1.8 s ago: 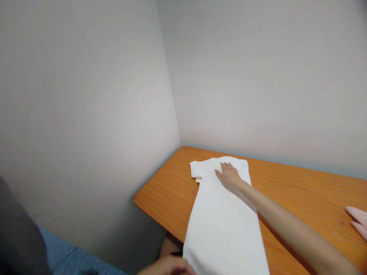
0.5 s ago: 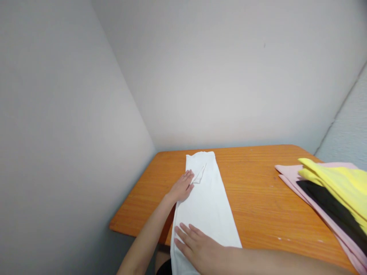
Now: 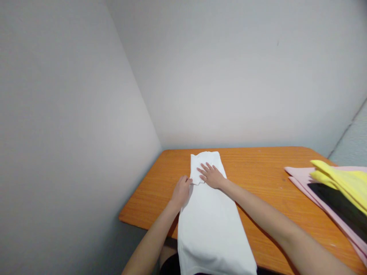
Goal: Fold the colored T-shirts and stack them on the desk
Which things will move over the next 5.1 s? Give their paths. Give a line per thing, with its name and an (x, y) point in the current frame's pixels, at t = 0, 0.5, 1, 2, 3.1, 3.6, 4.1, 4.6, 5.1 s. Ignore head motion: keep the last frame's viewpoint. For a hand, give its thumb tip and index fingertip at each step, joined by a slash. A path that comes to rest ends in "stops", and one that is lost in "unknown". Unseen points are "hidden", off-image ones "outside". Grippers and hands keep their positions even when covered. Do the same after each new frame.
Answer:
white T-shirt: (211, 214) (205, 205) (207, 215) (222, 217) outside (324, 214) (247, 203) (155, 131) (151, 160)
pink T-shirt: (315, 197) (315, 197) (315, 197) (315, 197) (315, 197) (247, 155) (208, 131) (182, 116) (177, 146)
black T-shirt with logo: (339, 208) (339, 208) (339, 208) (339, 208) (339, 208) (241, 148) (198, 121) (173, 106) (168, 147)
yellow T-shirt: (345, 183) (345, 183) (345, 183) (345, 183) hidden hidden hidden (161, 96) (153, 147)
left hand: (188, 184)/(194, 182) (168, 216)/(177, 205) (180, 245)/(187, 243) (212, 200)/(207, 197) outside/(357, 208) unknown
right hand: (199, 180)/(199, 174) (228, 227)/(217, 202) (251, 259)/(231, 248) (259, 230)/(259, 228) unknown

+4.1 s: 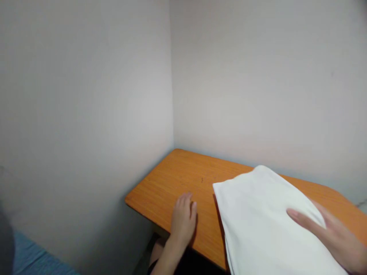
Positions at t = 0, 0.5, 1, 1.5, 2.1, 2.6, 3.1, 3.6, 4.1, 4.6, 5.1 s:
white T-shirt: (267, 225) (179, 127) (164, 154) stops
pink T-shirt: (237, 138) (213, 119) (193, 147) (196, 151) (228, 173) (316, 232) (333, 252) (313, 262) outside (294, 190) (290, 202)
black T-shirt with logo: (229, 132) (202, 108) (181, 146) stops
yellow T-shirt: hidden (193, 95) (167, 142) stops
left hand: (204, 210)/(205, 204) (166, 204)/(164, 195) (167, 203)/(164, 194) (167, 203)/(164, 195) (168, 201)/(163, 194) outside/(303, 273) (306, 269)/(288, 253) (272, 246)/(269, 244) (223, 172)/(227, 169) (252, 123)/(238, 109) (239, 111)/(228, 103)
right hand: (282, 206)/(276, 199) (188, 132)/(193, 129) (191, 157)/(194, 159) (191, 147)/(194, 147) unknown

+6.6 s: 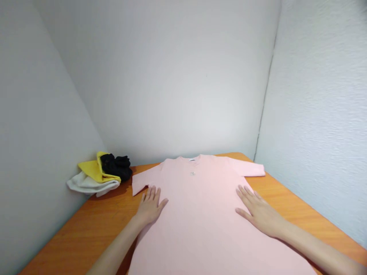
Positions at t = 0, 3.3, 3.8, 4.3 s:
pink T-shirt: (204, 218) (188, 218) (189, 220) (187, 217)
right hand: (237, 208)/(236, 189) (147, 150)/(151, 150) (152, 165)/(155, 164) (167, 174)/(169, 172)

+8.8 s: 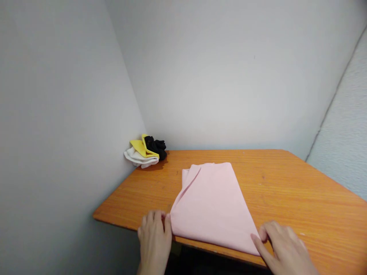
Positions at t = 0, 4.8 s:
left hand: (168, 213)/(168, 217) outside

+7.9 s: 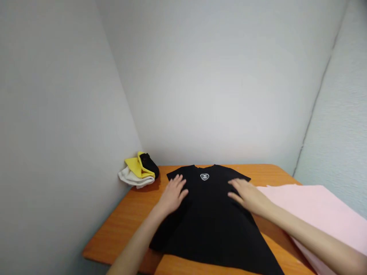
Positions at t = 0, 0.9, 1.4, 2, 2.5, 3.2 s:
black T-shirt with logo: (209, 218) (206, 225) (222, 227) (201, 228) (200, 228) (203, 219)
left hand: (190, 182)/(186, 172) outside outside (175, 243)/(172, 245) (168, 271)/(171, 263) (178, 185)/(174, 183)
right hand: (234, 187)/(235, 181) (249, 175)/(252, 177) (254, 171)/(255, 173) (186, 161)/(188, 161) (180, 183)/(183, 178) (184, 194)/(187, 184)

